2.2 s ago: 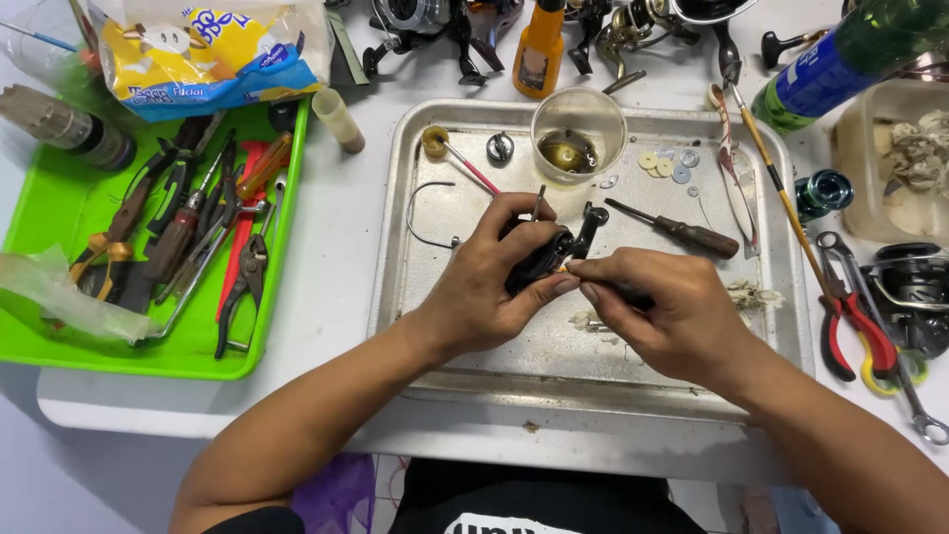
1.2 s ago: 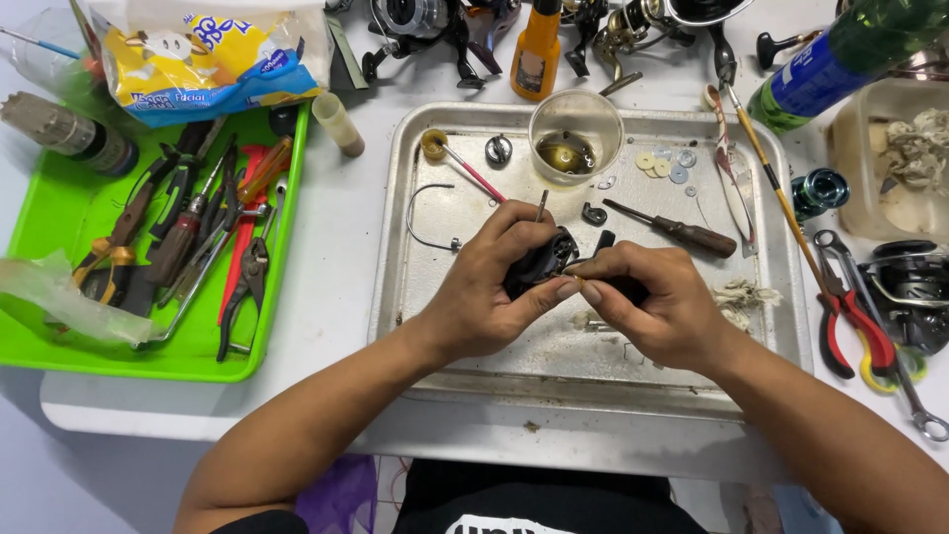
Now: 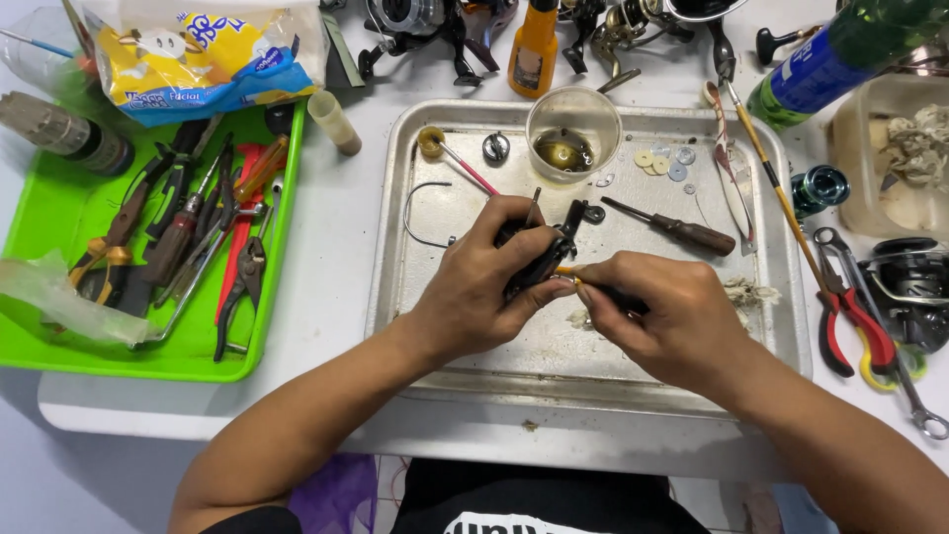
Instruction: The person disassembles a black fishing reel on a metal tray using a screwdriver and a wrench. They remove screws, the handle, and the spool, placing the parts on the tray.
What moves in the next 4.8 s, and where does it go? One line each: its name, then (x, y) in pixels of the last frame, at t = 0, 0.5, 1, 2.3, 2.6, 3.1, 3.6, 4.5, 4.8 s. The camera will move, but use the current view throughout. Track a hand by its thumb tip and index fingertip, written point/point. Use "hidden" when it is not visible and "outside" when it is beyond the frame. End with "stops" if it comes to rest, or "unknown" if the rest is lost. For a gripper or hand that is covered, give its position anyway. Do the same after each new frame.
black fishing reel body: (534, 258) (523, 243) (530, 256) (517, 243) (517, 244) (533, 264) (517, 242) (516, 245) (514, 253)
short black and orange screwdriver: (623, 300) (615, 306) (619, 296) (617, 303) (610, 309) (615, 303) (612, 307) (607, 311) (651, 274)
left hand: (565, 282)/(561, 241) (556, 261)/(553, 243) (563, 281)/(556, 238) (564, 275)/(556, 236) (533, 252)/(556, 249) (567, 291)/(562, 246) (563, 279)/(554, 239) (535, 249)/(555, 246) (551, 263)/(539, 223)
right hand: (581, 285)/(574, 278) (576, 291)/(581, 289) (577, 283)/(571, 278) (581, 290)/(579, 285) (580, 296)/(582, 294) (577, 290)/(569, 285) (571, 289)/(573, 287) (577, 297)/(586, 296) (628, 264)/(621, 258)

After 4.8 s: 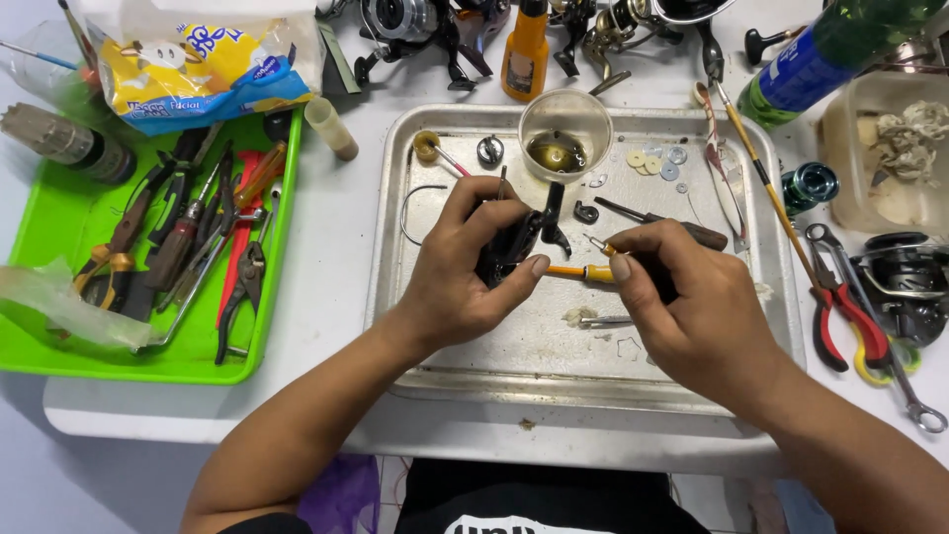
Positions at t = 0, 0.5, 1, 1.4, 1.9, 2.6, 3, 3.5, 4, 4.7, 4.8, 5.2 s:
black fishing reel body: (507, 248) (506, 263) (532, 278) (524, 275) (508, 253) (481, 246) (466, 257) (474, 235) stops
short black and orange screwdriver: (644, 267) (632, 275) (614, 307) (608, 305) (627, 273) (702, 304) (586, 322) (623, 263) (609, 269) (619, 287) (620, 287) (609, 292)
small dirty cloth scrap: (577, 316) (577, 316) (577, 316) (577, 316) (577, 316) (577, 316) (575, 303) (574, 287) (554, 250) (568, 277) stops
left hand: (544, 258)/(532, 219) (496, 244)/(530, 215) (550, 305)/(566, 264) (544, 303)/(562, 266) (544, 259)/(538, 237) (506, 260)/(501, 224) (485, 271)/(498, 207) (529, 277)/(517, 204) (543, 258)/(548, 244) (562, 279)/(574, 262) (569, 287)/(574, 261) (559, 274)/(566, 273)
right hand: (620, 258)/(614, 253) (603, 265)/(595, 254) (584, 302)/(575, 291) (579, 301)/(578, 285) (594, 286)/(600, 250) (674, 319)/(674, 288) (584, 334)/(579, 312) (575, 279)/(571, 274) (600, 255)/(574, 249) (577, 268)/(567, 270) (576, 266)/(566, 268) (572, 281)/(568, 275)

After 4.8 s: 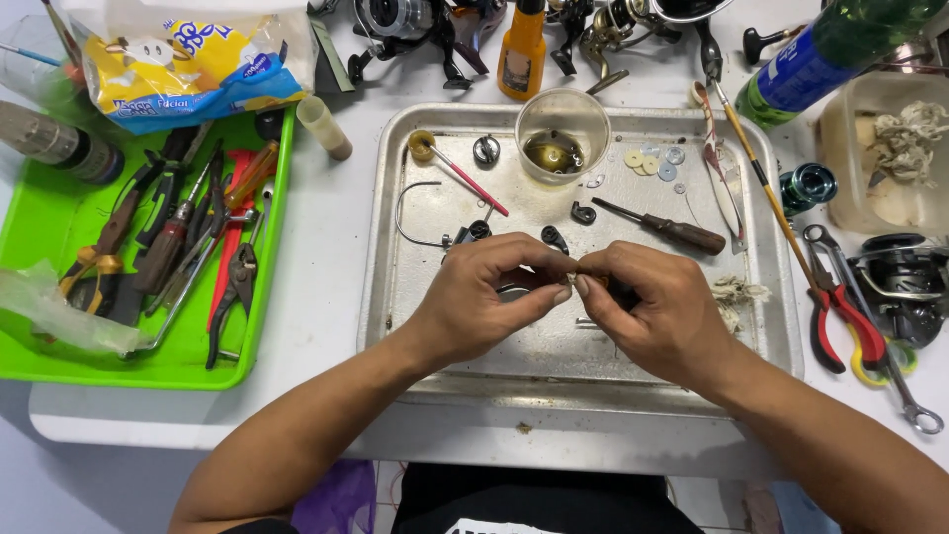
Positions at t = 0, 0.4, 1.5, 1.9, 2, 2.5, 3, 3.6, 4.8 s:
black fishing reel body: (474, 237) (474, 237) (474, 237) (464, 261) (467, 259) (498, 264) (508, 265) (504, 263) (504, 251)
short black and orange screwdriver: (620, 292) (608, 297) (604, 288) (533, 297) (522, 291) (568, 286) (603, 292) (597, 302) (596, 300)
small dirty cloth scrap: (569, 280) (566, 284) (535, 370) stops
left hand: (568, 292)/(573, 266) (558, 279)/(565, 278) (515, 347)/(524, 339) (460, 268)/(449, 230) (464, 265)/(455, 234) (491, 235)/(509, 182) (523, 258)/(524, 212) (526, 255)/(528, 221) (531, 244)/(515, 234)
right hand: (575, 271)/(565, 273) (571, 285)/(567, 279) (571, 281)/(561, 272) (529, 305)/(529, 283) (526, 299)/(524, 285) (555, 274)/(546, 259) (581, 294)/(565, 260) (574, 303)/(559, 276) (566, 289)/(559, 274)

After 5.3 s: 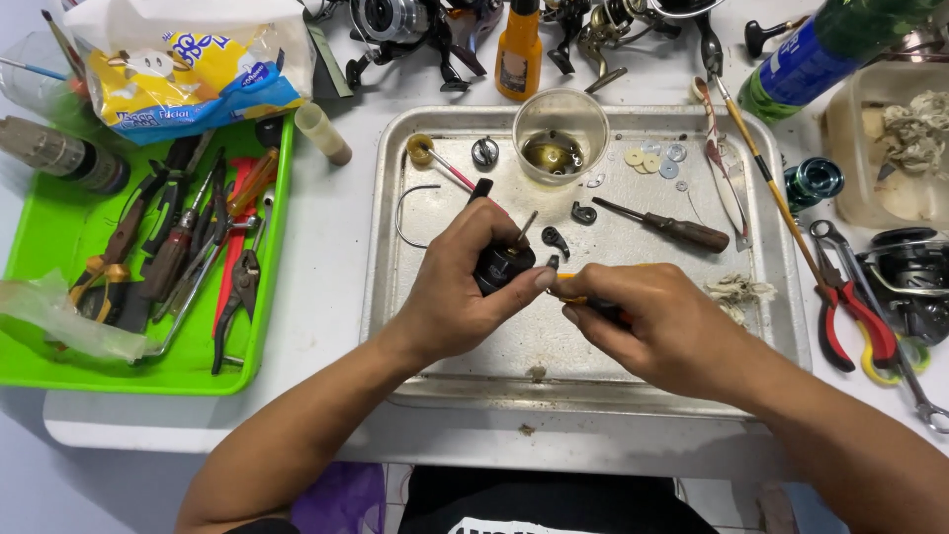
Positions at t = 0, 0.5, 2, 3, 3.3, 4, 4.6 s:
left hand: (548, 271)/(522, 247) (547, 267)/(521, 247) (528, 260)/(500, 244) (530, 256)/(500, 249) (565, 292)/(533, 265) (521, 249)/(495, 240) (549, 264)/(520, 247)
right hand: (568, 308)/(558, 302) (568, 311)/(558, 302) (559, 304)/(553, 286) (553, 302)/(546, 289) (573, 324)/(571, 324) (552, 301)/(547, 288) (574, 308)/(566, 302)

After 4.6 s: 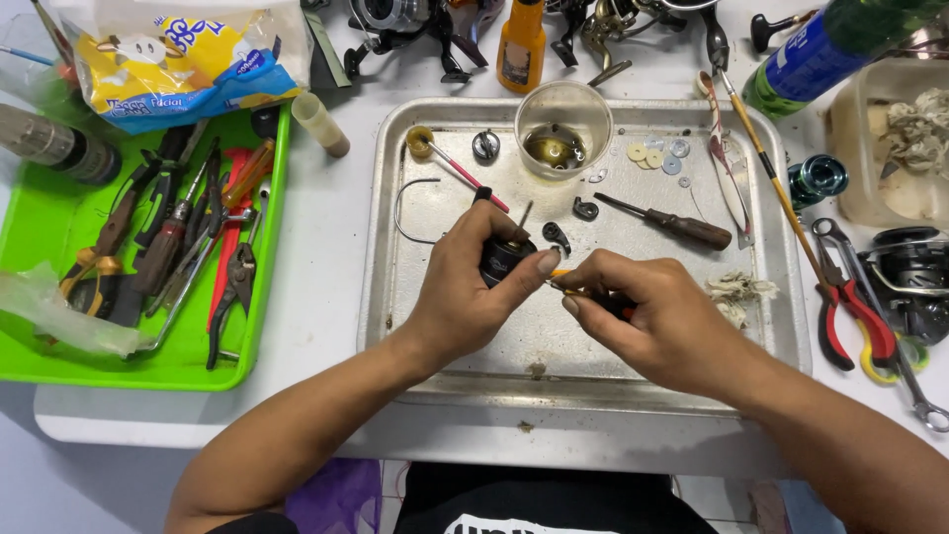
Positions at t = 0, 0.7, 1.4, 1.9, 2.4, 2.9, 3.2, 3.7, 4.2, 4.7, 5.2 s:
black fishing reel body: (501, 260) (505, 270) (497, 259) (485, 254) (511, 288) (501, 275) (477, 239) (475, 239) (465, 231) stops
short black and orange screwdriver: (605, 301) (601, 303) (599, 298) (598, 289) (609, 285) (603, 284) (570, 316) (529, 355) stops
long yellow screwdriver: (564, 273) (564, 273) (564, 273) (564, 273) (564, 273) (564, 273) (564, 273) (587, 273) (593, 285) (589, 284) (591, 294)
left hand: (550, 260)/(519, 243) (561, 274)/(524, 251) (542, 252)/(511, 244) (508, 231)/(495, 231) (496, 226)/(521, 254) (490, 223)/(504, 235) (463, 195)/(472, 200) (474, 211)/(484, 197) (481, 214)/(475, 197) (490, 216)/(478, 200) (492, 215)/(480, 211)
right hand: (574, 305)/(566, 299) (569, 311)/(566, 311) (565, 305)/(557, 297) (585, 281)/(577, 257) (617, 260)/(588, 268) (569, 271)/(551, 269) (548, 325)/(518, 294) (596, 286)/(589, 259) (609, 297)/(586, 256) (606, 298)/(582, 259) (604, 301)/(584, 265)

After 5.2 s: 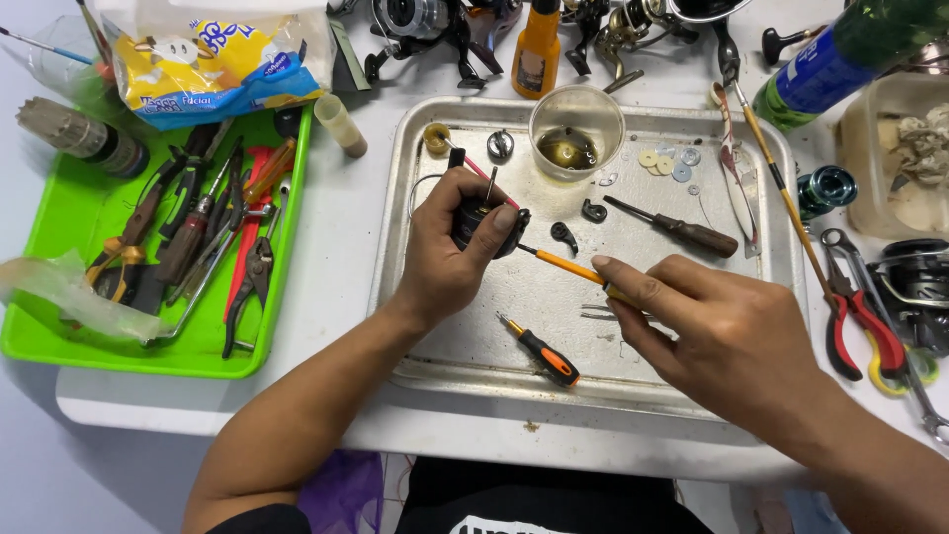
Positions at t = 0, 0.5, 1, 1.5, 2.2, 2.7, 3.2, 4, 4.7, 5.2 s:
left hand: (510, 212)/(498, 209) (514, 214)/(489, 219) (504, 213)/(485, 222) (501, 208)/(480, 219) (533, 224)/(489, 210) (529, 216)/(492, 211) (523, 209)/(497, 210) (510, 198)/(488, 206) (540, 228)/(498, 207) (538, 226)/(506, 218)
right hand: (616, 299)/(598, 264) (593, 317)/(564, 262) (592, 314)/(563, 262) (625, 271)/(560, 256) (604, 279)/(572, 255) (599, 276)/(585, 254) (611, 265)/(598, 262) (604, 271)/(581, 240) (586, 285)/(587, 242) (580, 289)/(589, 273)

